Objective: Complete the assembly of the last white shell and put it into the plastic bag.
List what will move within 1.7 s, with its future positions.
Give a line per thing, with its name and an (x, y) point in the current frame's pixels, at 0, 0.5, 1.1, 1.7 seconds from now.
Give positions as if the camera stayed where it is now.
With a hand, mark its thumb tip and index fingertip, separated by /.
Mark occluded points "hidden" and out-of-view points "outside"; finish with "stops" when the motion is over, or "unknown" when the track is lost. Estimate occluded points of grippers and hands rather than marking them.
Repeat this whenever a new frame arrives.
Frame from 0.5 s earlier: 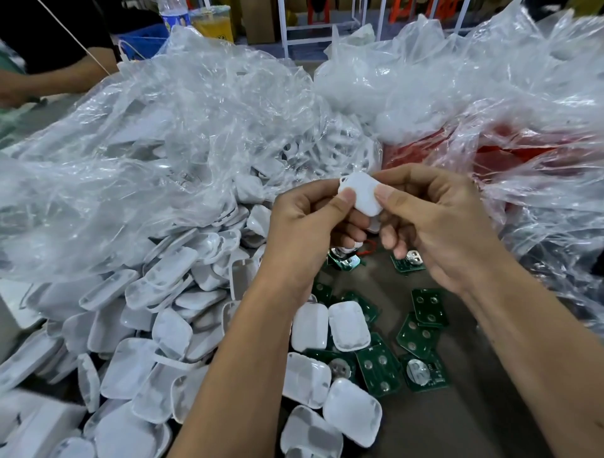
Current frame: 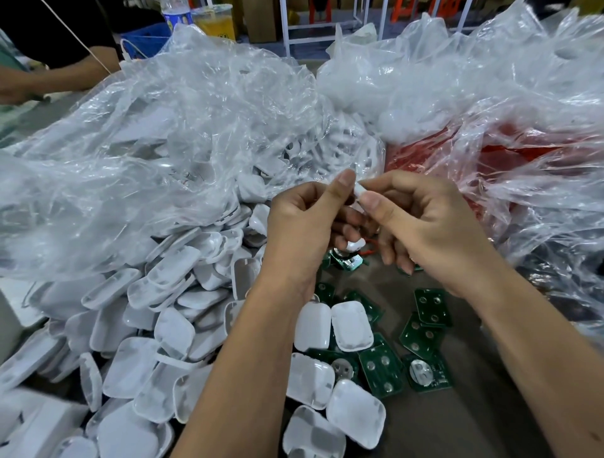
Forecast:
white plastic shell with red-rimmed black face: (360, 195) (362, 202) (364, 207) (359, 212)
left hand: (347, 177)/(350, 209) (343, 200)/(352, 199) (350, 198)/(362, 204) (342, 213)/(357, 223)
right hand: (364, 192)/(356, 195) (373, 192)/(356, 213) (374, 194)/(366, 220) (371, 195)/(353, 229)

